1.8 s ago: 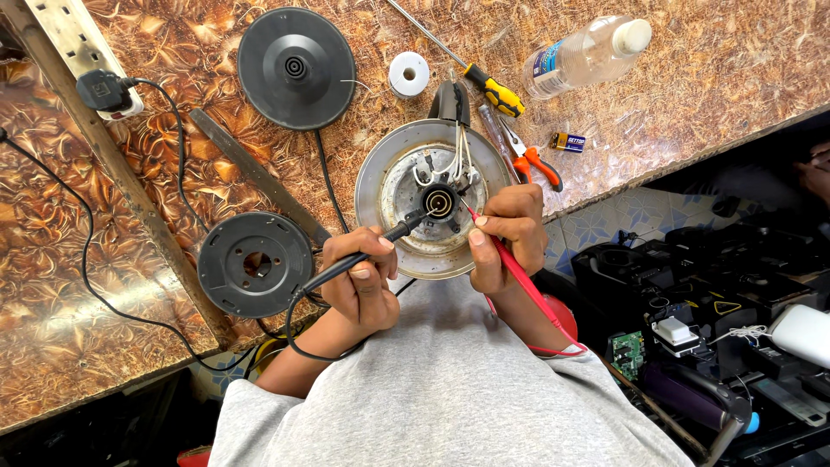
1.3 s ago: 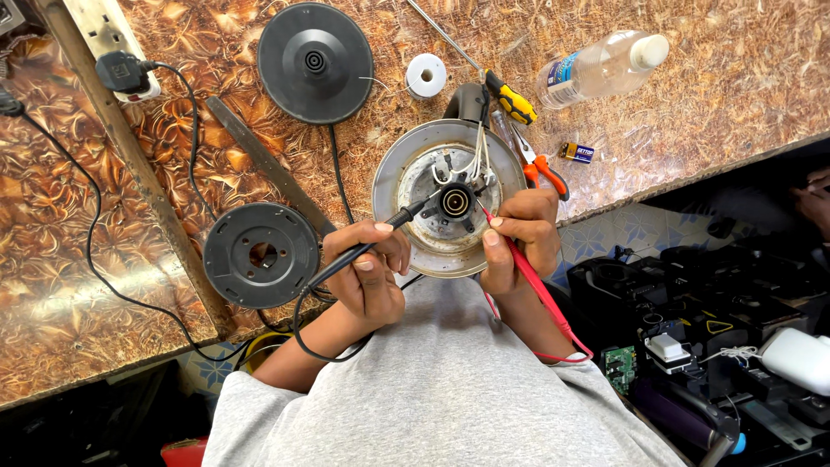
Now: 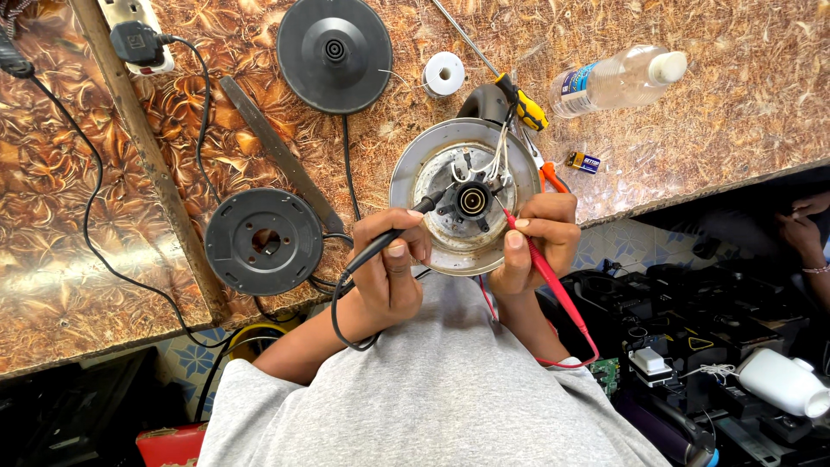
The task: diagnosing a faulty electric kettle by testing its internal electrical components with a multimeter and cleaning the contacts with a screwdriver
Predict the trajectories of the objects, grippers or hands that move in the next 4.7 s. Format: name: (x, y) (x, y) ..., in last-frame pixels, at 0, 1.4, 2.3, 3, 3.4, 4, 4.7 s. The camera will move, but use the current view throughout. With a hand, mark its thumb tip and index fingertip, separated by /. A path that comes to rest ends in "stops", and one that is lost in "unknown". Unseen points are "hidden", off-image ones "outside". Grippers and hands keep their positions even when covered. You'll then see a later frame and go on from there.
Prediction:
black multimeter probe: (390, 236) (386, 237) (391, 229) (382, 235) (384, 235) (380, 220) (374, 201)
left hand: (390, 241)/(415, 217) (387, 246)/(411, 220) (392, 237)/(419, 214) (383, 243)/(408, 214) (382, 246)/(407, 219) (374, 232)/(399, 206) (377, 203)/(407, 187)
right hand: (514, 238)/(521, 229) (512, 229)/(507, 223) (512, 228)/(508, 222) (511, 229)/(505, 223) (511, 231)/(506, 225) (517, 231)/(516, 224) (515, 231)/(517, 227)

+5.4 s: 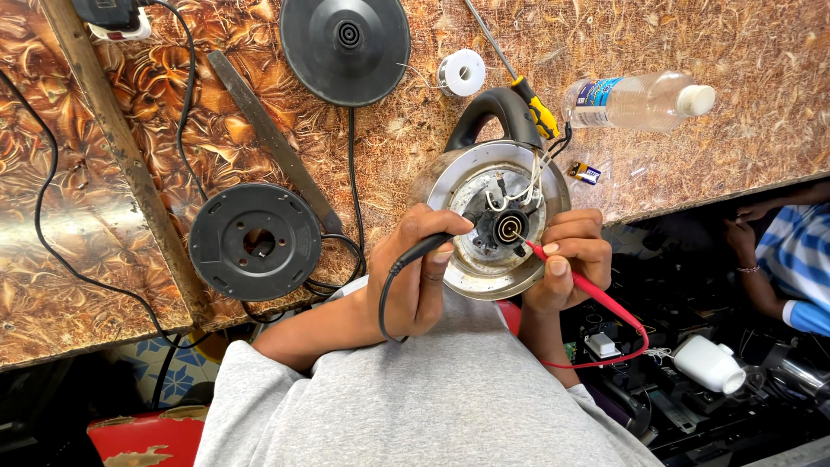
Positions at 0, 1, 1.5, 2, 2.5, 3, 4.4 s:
black multimeter probe: (433, 241) (443, 250) (434, 251) (445, 253) (451, 281) (459, 271) (448, 259)
left hand: (439, 247)/(468, 227) (450, 255)/(477, 233) (441, 257)/(469, 235) (453, 259)/(479, 239) (450, 305)/(469, 270) (457, 291)/(476, 264) (438, 285)/(450, 258)

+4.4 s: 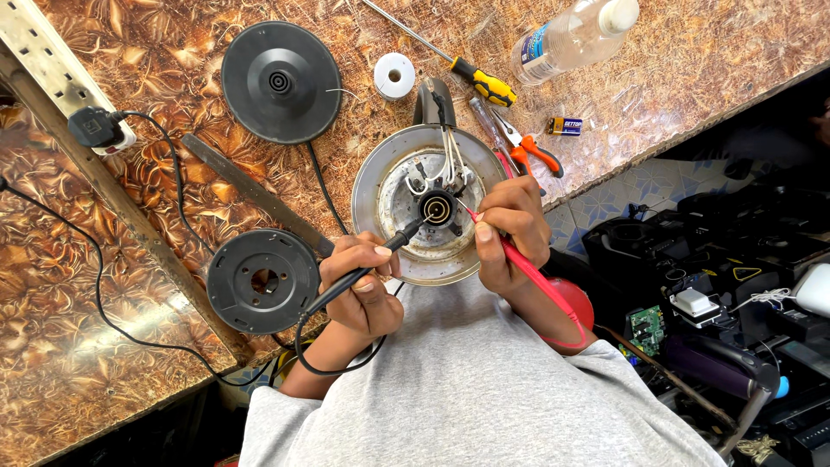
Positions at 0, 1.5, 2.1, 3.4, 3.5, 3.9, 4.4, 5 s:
stainless steel electric kettle: (431, 204) (431, 204) (431, 204) (431, 204) (431, 204) (431, 204) (449, 211) (454, 191)
black multimeter probe: (372, 258) (376, 273) (365, 284) (366, 293) (367, 292) (363, 285) (310, 309) (374, 152)
red multimeter probe: (514, 254) (538, 223) (501, 218) (476, 181) (483, 187) (535, 255) (607, 247) (598, 250)
left hand: (361, 285)/(382, 257) (365, 292)/(390, 265) (358, 298)/(386, 267) (359, 306)/(387, 277) (363, 306)/(390, 276) (351, 310)/(373, 273) (313, 331)/(313, 288) (372, 161)/(385, 138)
right hand: (482, 225)/(479, 224) (515, 211)/(506, 209) (445, 214)/(449, 203) (415, 188)/(429, 193) (430, 190)/(436, 193) (525, 288)/(496, 228) (617, 240)/(555, 231) (624, 245)/(571, 229)

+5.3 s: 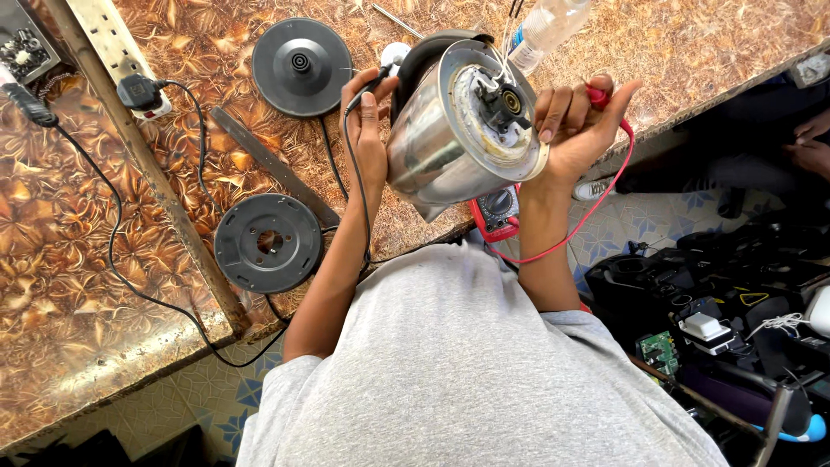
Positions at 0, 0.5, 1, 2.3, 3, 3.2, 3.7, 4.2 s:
stainless steel electric kettle: (458, 134) (464, 146) (454, 162) (317, 152) (400, 180) (410, 186) (416, 194) (415, 201)
black multimeter probe: (373, 84) (360, 102) (356, 119) hidden (288, 170) (292, 170) stops
red multimeter probe: (598, 97) (598, 75) (596, 64) (421, 171) hidden hidden hidden hidden
clear-handled tester screwdriver: (482, 103) (482, 103) (482, 103) (482, 103) (553, 76) (561, 167) (495, 166) (496, 175)
left hand: (366, 92)/(377, 74) (370, 95)/(383, 83) (371, 111)/(377, 107) (308, 156)/(312, 142) (334, 156)/(322, 160) (336, 161)/(321, 158) (345, 155)/(327, 155) (343, 159)/(323, 157)
right hand: (638, 92)/(591, 86) (636, 59)/(599, 55) (633, 44)/(595, 46) (449, 123)/(424, 103) (534, 71)/(576, 47) (559, 169)/(534, 160) (492, 168)/(470, 158) (507, 186)/(487, 176)

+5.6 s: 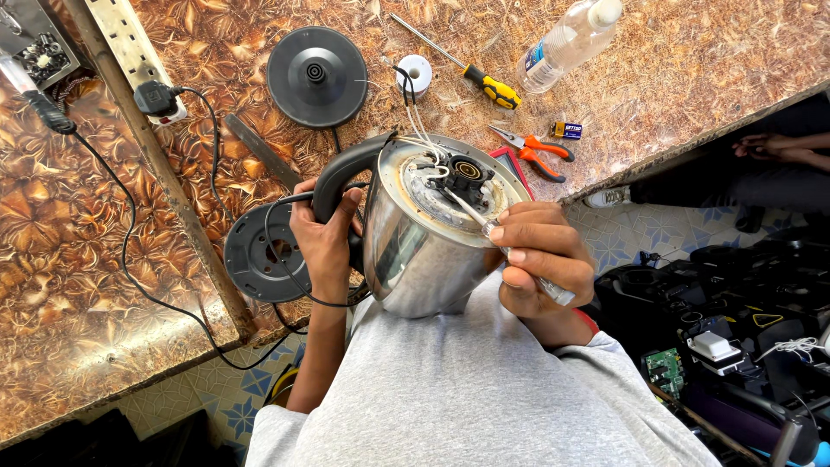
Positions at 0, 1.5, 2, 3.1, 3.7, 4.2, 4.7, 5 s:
stainless steel electric kettle: (434, 226) (445, 225) (449, 255) (453, 258) (452, 258) (457, 258) (454, 264) (454, 264)
black multimeter probe: (302, 196) (290, 200) (312, 189) (317, 189) (319, 192) (324, 190) (322, 196) (326, 198)
clear-handled tester screwdriver: (514, 249) (573, 260) (566, 283) (577, 294) (578, 297) (570, 294) (565, 308) (571, 316)
left hand: (357, 190)/(331, 181) (345, 194)/(314, 191) (324, 205)/(310, 197) (338, 198)/(313, 198) (346, 203)/(315, 200) (344, 203)/(321, 197) stops
right hand: (510, 280)/(513, 263) (621, 298)/(634, 262) (591, 324)/(585, 270) (614, 337)/(613, 290) (617, 327)/(603, 298) (619, 320)/(624, 321) (626, 343)/(612, 338) (619, 355)/(600, 342)

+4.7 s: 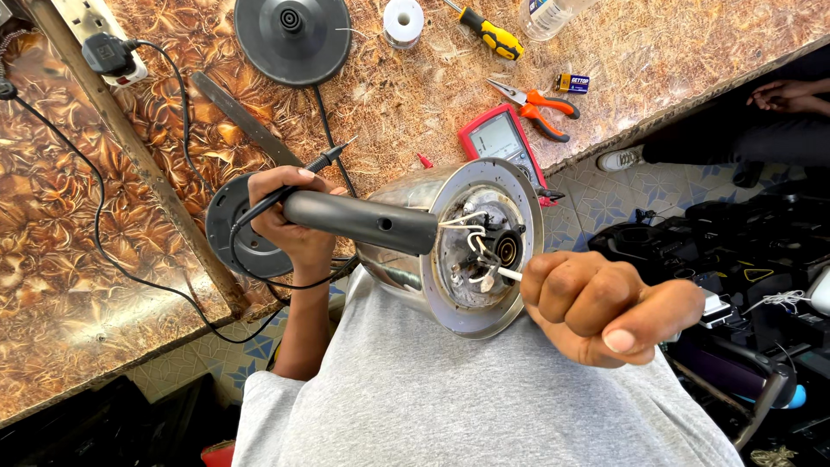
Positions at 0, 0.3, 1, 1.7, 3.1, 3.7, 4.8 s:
stainless steel electric kettle: (449, 244) (450, 244) (451, 244) (449, 233) (430, 186) stops
black multimeter probe: (302, 174) (307, 176) (315, 174) (320, 168) (278, 161) stops
clear-handled tester screwdriver: (571, 301) (577, 309) (567, 295) (556, 276) (502, 233) (515, 219) (517, 214)
left hand: (328, 181)/(301, 180) (334, 180)/(307, 178) (353, 175)/(321, 173) (350, 170)/(321, 168) (336, 152)/(315, 148) (344, 155)/(322, 153) (342, 154)/(320, 155)
right hand: (641, 349)/(624, 339) (631, 360)/(609, 340) (611, 351)/(590, 337) (599, 329)/(575, 316) (519, 300)/(509, 219) (512, 244)/(517, 220) (519, 245)/(518, 217)

